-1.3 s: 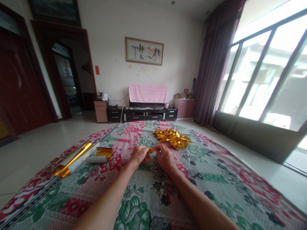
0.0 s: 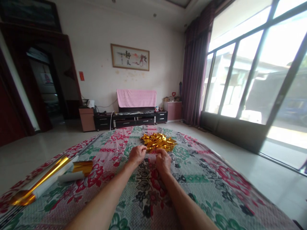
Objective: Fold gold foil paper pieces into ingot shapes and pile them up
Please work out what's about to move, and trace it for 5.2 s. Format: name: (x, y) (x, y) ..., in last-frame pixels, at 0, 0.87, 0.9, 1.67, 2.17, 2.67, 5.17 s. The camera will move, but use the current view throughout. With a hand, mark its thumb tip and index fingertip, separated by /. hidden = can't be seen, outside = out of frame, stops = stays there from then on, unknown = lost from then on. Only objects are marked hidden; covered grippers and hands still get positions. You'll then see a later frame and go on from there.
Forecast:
right hand: (160, 153)/(155, 151) (157, 156)/(152, 154) (157, 156)/(152, 153) (157, 157)/(152, 154) (156, 157)/(152, 154) (157, 156)/(152, 154) (89, 168)/(89, 166)

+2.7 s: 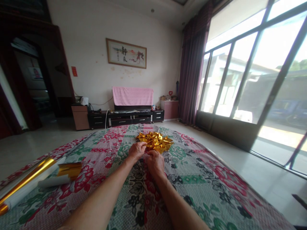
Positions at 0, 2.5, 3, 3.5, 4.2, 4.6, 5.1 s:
gold foil paper sheet: hidden hidden (79, 174) (83, 172) (123, 166) (123, 169) (125, 164)
stack of cut gold foil sheets: (65, 174) hidden hidden hidden (47, 180) (64, 176) (64, 176)
right hand: (152, 156)/(147, 154) (77, 170)/(78, 168) (84, 165)/(80, 165) (96, 164)/(92, 159) (133, 161)/(129, 155) (131, 160)/(128, 153) (133, 158)/(132, 150)

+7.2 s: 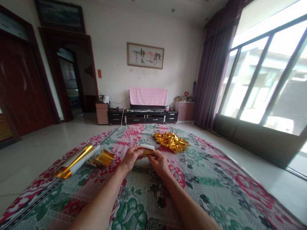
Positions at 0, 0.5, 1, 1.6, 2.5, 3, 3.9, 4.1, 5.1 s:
left hand: (144, 150)/(145, 148) (148, 151)/(146, 143) (146, 151)/(147, 149) (146, 152)/(146, 153) (145, 151)/(146, 154) (146, 151)/(147, 153) (145, 152)/(147, 152) (145, 152)/(147, 152) (145, 152)/(146, 157)
right hand: (149, 155)/(148, 155) (152, 151)/(152, 148) (152, 152)/(149, 153) (153, 151)/(151, 150) (154, 150)/(151, 149) (155, 150)/(152, 149) stops

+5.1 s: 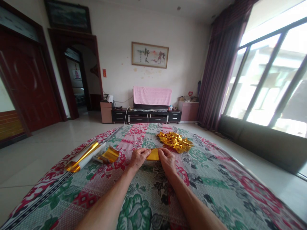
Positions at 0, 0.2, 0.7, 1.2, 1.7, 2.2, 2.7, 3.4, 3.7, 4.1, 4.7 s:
left hand: (150, 151)/(150, 155) (150, 151)/(150, 154) (148, 150)/(148, 155) (147, 153)/(148, 158) (148, 154)/(147, 156) (149, 155)/(150, 154) (149, 154)/(150, 157) (151, 161)/(150, 158) (149, 162)/(149, 159) (146, 161)/(150, 158) (151, 162)/(149, 157)
right hand: (159, 150)/(157, 150) (159, 150)/(157, 150) (160, 151)/(157, 151) (160, 155)/(158, 155) (160, 156)/(158, 157) (160, 155)/(159, 154) (160, 156)/(158, 158) (158, 160)/(158, 159) (159, 161)/(158, 159) (159, 161)/(158, 159) (155, 162)/(158, 159)

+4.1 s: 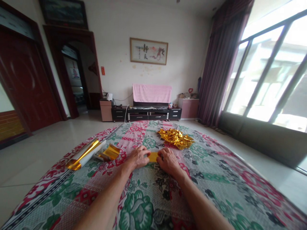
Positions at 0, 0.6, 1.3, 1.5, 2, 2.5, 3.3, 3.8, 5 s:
left hand: (147, 158)/(151, 155) (152, 158)/(150, 154) (152, 158)/(150, 154) (152, 158)/(150, 154) (152, 159)/(151, 154) (151, 158)/(151, 154) (147, 158)/(149, 152) (150, 156)/(151, 148) (153, 149)/(153, 149)
right hand: (159, 157)/(159, 155) (156, 158)/(159, 155) (160, 158)/(158, 157) (160, 158)/(158, 157) (162, 157)/(158, 156) (159, 158)/(158, 156) (160, 159)/(160, 153) (159, 156)/(157, 147) (159, 150)/(159, 150)

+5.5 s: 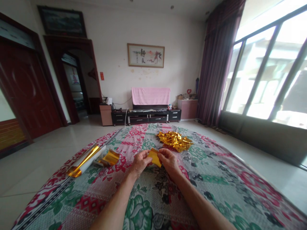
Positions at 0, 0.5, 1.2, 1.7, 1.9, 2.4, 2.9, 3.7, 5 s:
left hand: (153, 158)/(152, 150) (148, 160)/(154, 151) (153, 160)/(155, 159) (150, 154)/(151, 153) (150, 153)/(150, 152) (151, 155)/(151, 154) (151, 155)/(150, 149) stops

